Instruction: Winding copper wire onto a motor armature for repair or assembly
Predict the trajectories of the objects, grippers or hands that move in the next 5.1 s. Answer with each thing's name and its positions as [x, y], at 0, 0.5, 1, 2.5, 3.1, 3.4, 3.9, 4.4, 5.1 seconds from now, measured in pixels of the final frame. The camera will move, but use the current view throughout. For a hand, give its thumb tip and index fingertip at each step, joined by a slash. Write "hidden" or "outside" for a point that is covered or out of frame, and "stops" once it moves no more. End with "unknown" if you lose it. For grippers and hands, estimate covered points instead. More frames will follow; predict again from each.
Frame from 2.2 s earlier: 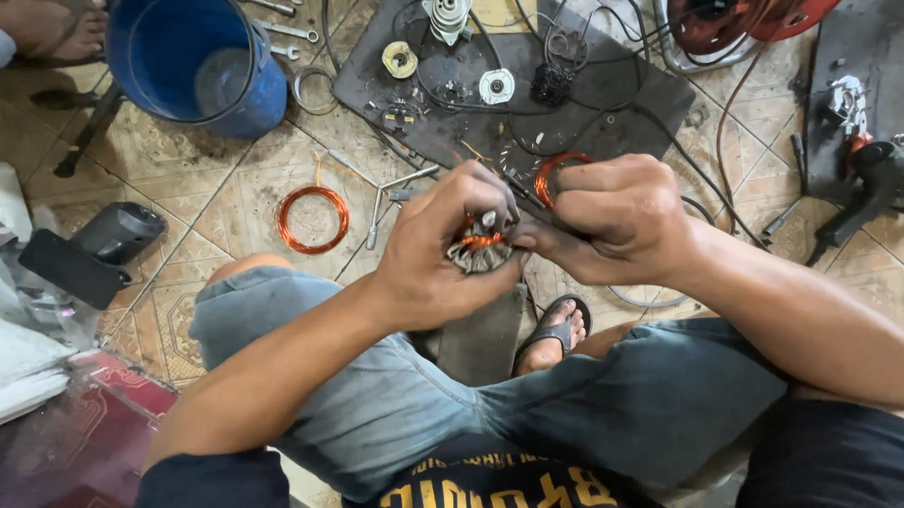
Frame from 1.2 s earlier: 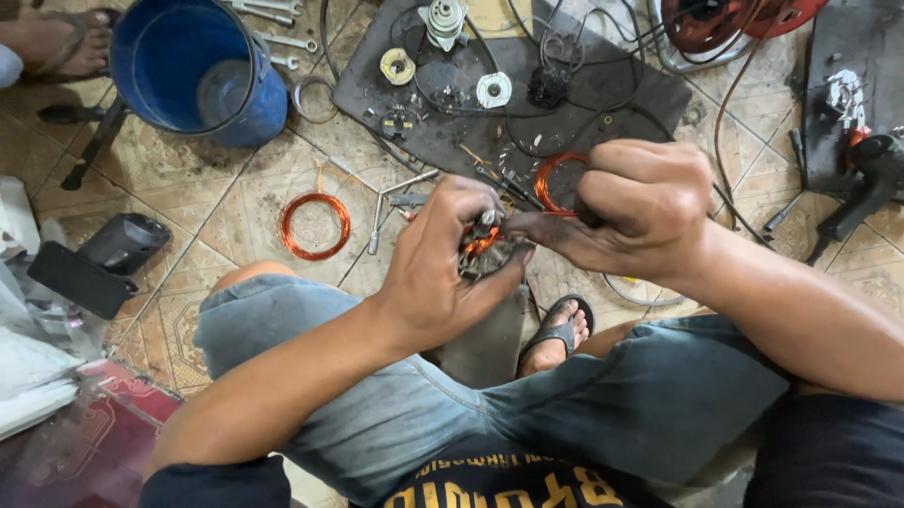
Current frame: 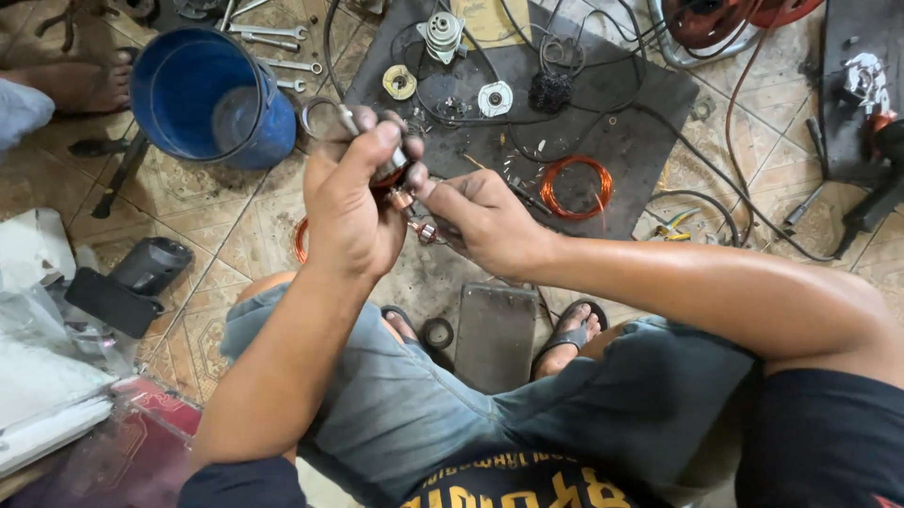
motor armature with copper windings: [384, 165] [427, 159] [442, 187] [462, 253] [436, 261] [412, 225] [408, 147] [447, 163] [461, 187]
length of copper wire: [435, 179] [476, 160] [487, 192] [509, 229] [489, 224] [448, 208] [440, 166] [486, 171] [504, 196]
left hand: [389, 126]/[366, 127] [416, 159]/[413, 124] [465, 181]/[451, 154] [502, 267]/[486, 233] [494, 301]/[458, 262] [377, 178]/[398, 203] [351, 104]/[396, 114] [434, 182]/[437, 114] [469, 196]/[464, 147]
right hand: [415, 177]/[460, 228] [475, 217]/[505, 218] [475, 205]/[519, 223] [504, 239]/[556, 251] [488, 240]/[531, 252] [470, 208]/[461, 241] [448, 168]/[464, 214] [494, 216]/[499, 202] [511, 205]/[538, 216]

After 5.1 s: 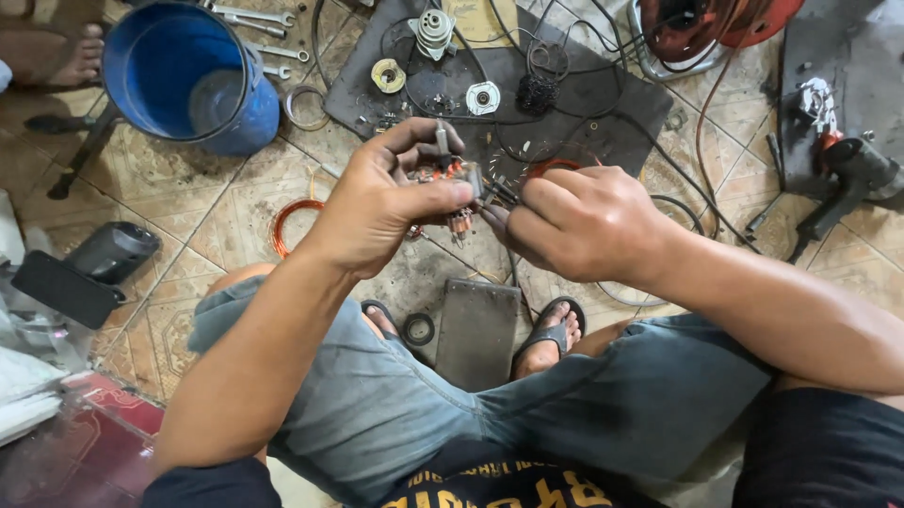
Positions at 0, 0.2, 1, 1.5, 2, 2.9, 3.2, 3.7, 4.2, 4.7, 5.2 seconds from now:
motor armature with copper windings: [452, 185] [454, 192] [475, 215] [467, 233] [441, 247] [422, 145] [445, 156] [458, 180] [461, 195] [481, 199] [463, 228]
length of copper wire: [494, 195] [494, 201] [509, 206] [504, 215] [489, 213] [457, 160] [484, 168] [502, 189] [502, 198] [514, 187] [507, 208]
left hand: [460, 194]/[456, 145] [470, 201]/[468, 160] [474, 252]/[494, 186] [503, 255]/[488, 211] [487, 267]/[470, 243] [377, 148]/[411, 105] [434, 173]/[443, 116] [460, 194]/[460, 133] [472, 218]/[483, 164] [482, 245]/[507, 167] [508, 251]/[489, 204]
right hand: [502, 204]/[528, 215] [510, 208]/[530, 226] [516, 207]/[548, 207] [510, 217]/[561, 228] [496, 222]/[551, 241] [459, 173]/[468, 218] [484, 212]/[487, 212] [516, 205]/[535, 211] [515, 189]/[554, 205] [515, 196]/[526, 191] [519, 206]/[577, 224]

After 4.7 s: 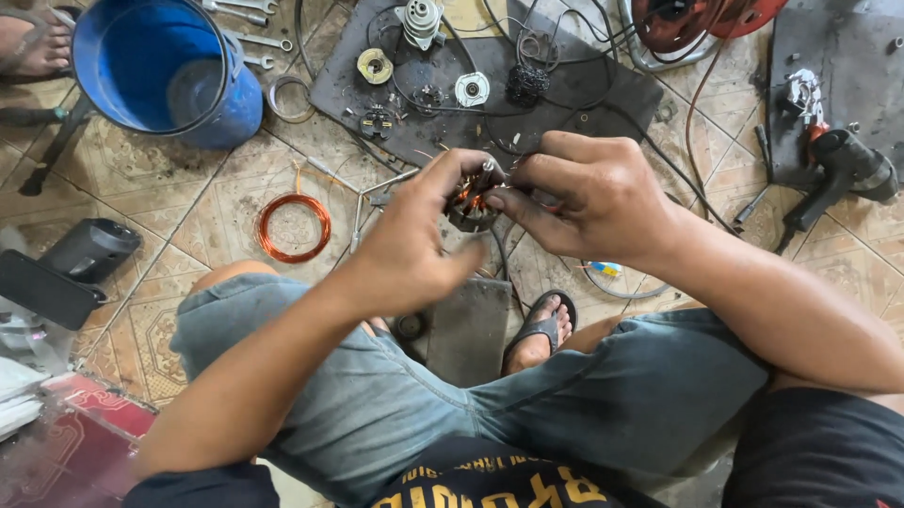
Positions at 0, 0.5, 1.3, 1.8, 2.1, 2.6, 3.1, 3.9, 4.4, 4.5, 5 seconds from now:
motor armature with copper windings: [473, 200] [457, 230] [410, 202] [417, 175] [453, 168] [456, 170] [466, 194] [483, 238] [459, 249] [454, 239] [433, 161]
length of copper wire: [506, 188] [500, 208] [440, 193] [445, 199] [474, 194] [500, 178] [508, 198] [516, 225] [495, 215] [486, 210] [460, 173]
left hand: [476, 246]/[499, 168] [503, 252]/[482, 205] [449, 223]/[404, 183] [383, 187]/[406, 137] [438, 189]/[434, 130] [453, 174]/[439, 124] [482, 208]/[475, 151] [515, 253]/[513, 205] [503, 268]/[485, 239] [493, 264]/[473, 232] [415, 127]/[416, 121]
right hand: [506, 197]/[518, 192] [512, 207]/[570, 223] [462, 206]/[467, 245] [453, 205]/[477, 245] [482, 209]/[469, 228] [506, 188]/[542, 200] [524, 194]/[544, 195] [511, 230]/[575, 237] [504, 228]/[554, 240] [497, 225]/[537, 248] [448, 171]/[463, 226]

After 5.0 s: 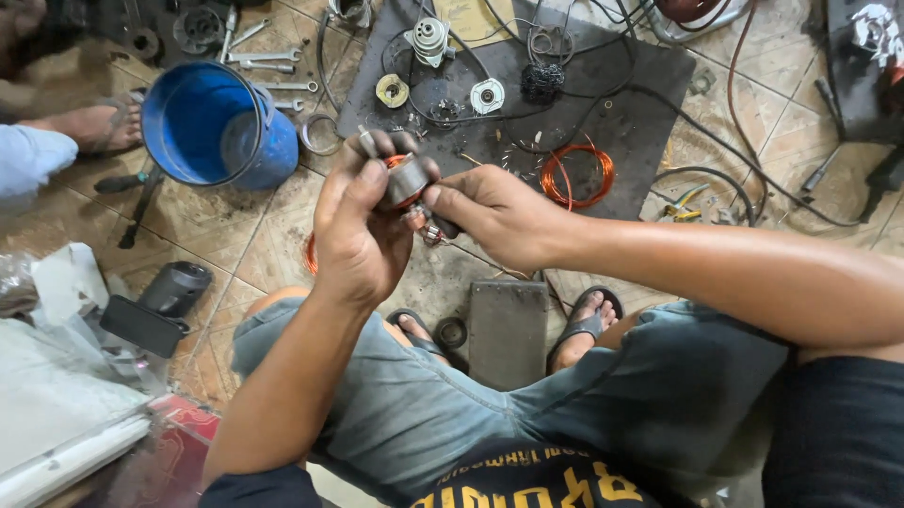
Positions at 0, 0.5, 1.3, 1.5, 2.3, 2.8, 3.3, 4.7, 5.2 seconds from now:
motor armature with copper windings: [400, 182] [421, 186] [440, 211] [447, 215] [433, 251] [420, 265] [393, 233] [413, 177] [419, 181]
length of copper wire: [432, 189] [459, 207] [478, 212] [483, 211] [473, 224] [459, 231] [427, 217] [454, 195] [458, 200]
left hand: [372, 155]/[382, 147] [429, 209]/[413, 146] [458, 247]/[452, 176] [460, 254]/[461, 180] [481, 265]/[453, 225] [465, 283]/[439, 262] [355, 207]/[386, 240] [429, 189]/[403, 133] [443, 188]/[417, 145]
right hand: [419, 189]/[442, 239] [469, 225]/[469, 220] [490, 199]/[529, 209] [497, 202]/[512, 200] [479, 231]/[534, 230] [465, 235]/[512, 242] [434, 218]/[442, 252] [461, 200]/[460, 196] [468, 211]/[462, 193]

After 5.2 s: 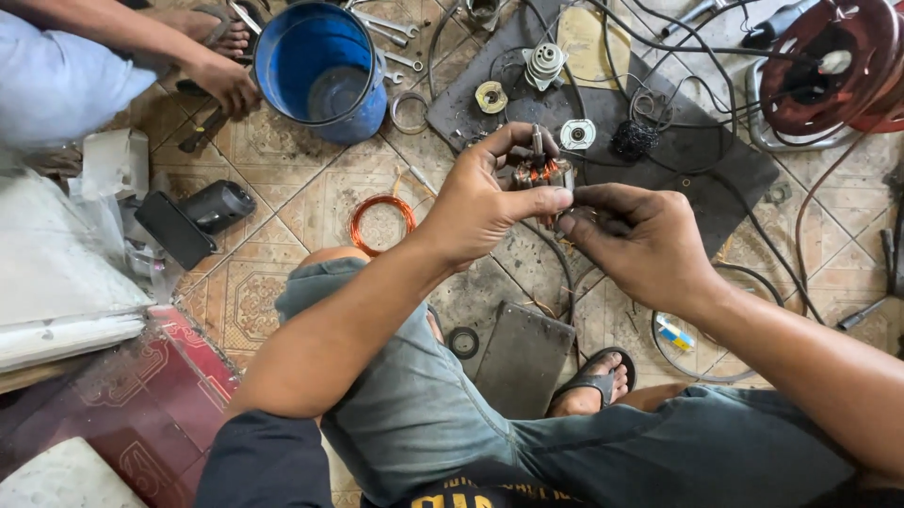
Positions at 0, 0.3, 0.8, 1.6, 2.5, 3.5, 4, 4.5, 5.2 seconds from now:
motor armature with copper windings: [544, 181] [543, 180] [567, 197] [557, 217] [560, 236] [553, 231] [553, 227] [555, 240] [555, 238]
length of copper wire: [568, 212] [561, 216] [580, 212] [587, 220] [606, 212] [584, 230] [594, 215] [596, 224] [585, 219]
left hand: [566, 195]/[555, 147] [571, 191]/[550, 156] [562, 183]/[587, 167] [575, 246]/[583, 201] [556, 220]/[575, 214] [556, 235]/[569, 232] [553, 214]/[573, 201] [546, 223]/[565, 202] [550, 218]/[573, 208]
right hand: [575, 225]/[574, 207] [554, 225]/[570, 204] [575, 226]/[583, 208] [585, 236]/[580, 226] [606, 224]/[616, 224] [590, 240]/[619, 248] [600, 226]/[632, 235] [600, 230]/[605, 222] [592, 227]/[598, 213]

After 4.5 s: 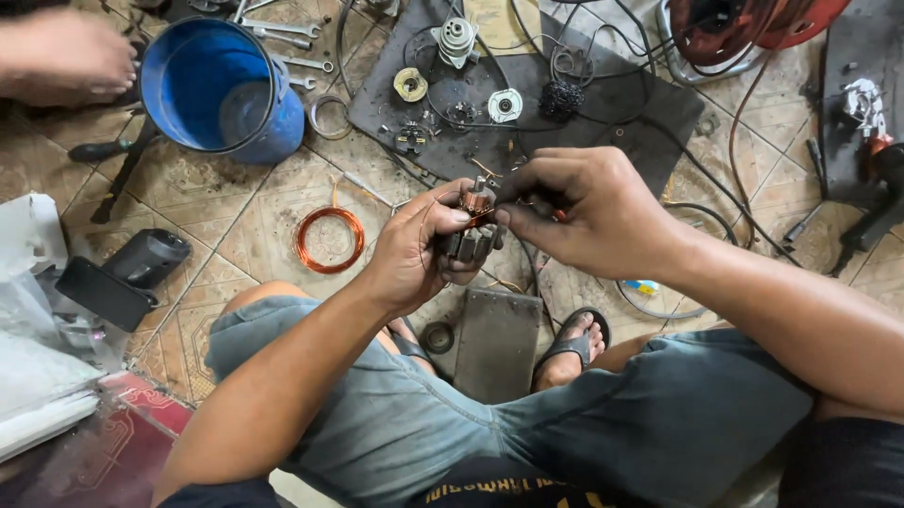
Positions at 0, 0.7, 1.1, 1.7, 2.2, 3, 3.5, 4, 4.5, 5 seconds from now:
motor armature with copper windings: [470, 230] [468, 229] [465, 227] [451, 209] [447, 217] [431, 212] [329, 189] [368, 210] [443, 221] [473, 224]
length of copper wire: [500, 209] [491, 204] [491, 208] [483, 215] [481, 224] [523, 198] [522, 196] [521, 194] [519, 192] [538, 204]
small dark hand tool: hidden hidden hidden hidden hidden hidden [713, 292] [736, 302] [717, 241] [611, 164]
left hand: [456, 215]/[472, 189] [458, 210]/[480, 194] [466, 227]/[482, 219] [457, 210]/[463, 182] [450, 227]/[467, 197] [402, 190]/[432, 173] [318, 179]/[340, 166] [361, 201]/[375, 177] [430, 225]/[442, 182] [476, 231]/[492, 196]
right hand: [505, 214]/[508, 205] [500, 211]/[502, 195] [504, 221]/[504, 208] [496, 218]/[490, 211] [508, 242]/[476, 229] [590, 213]/[569, 198] [710, 294]/[714, 292] [723, 308]/[726, 302] [709, 241]/[712, 239] [599, 184]/[592, 153]

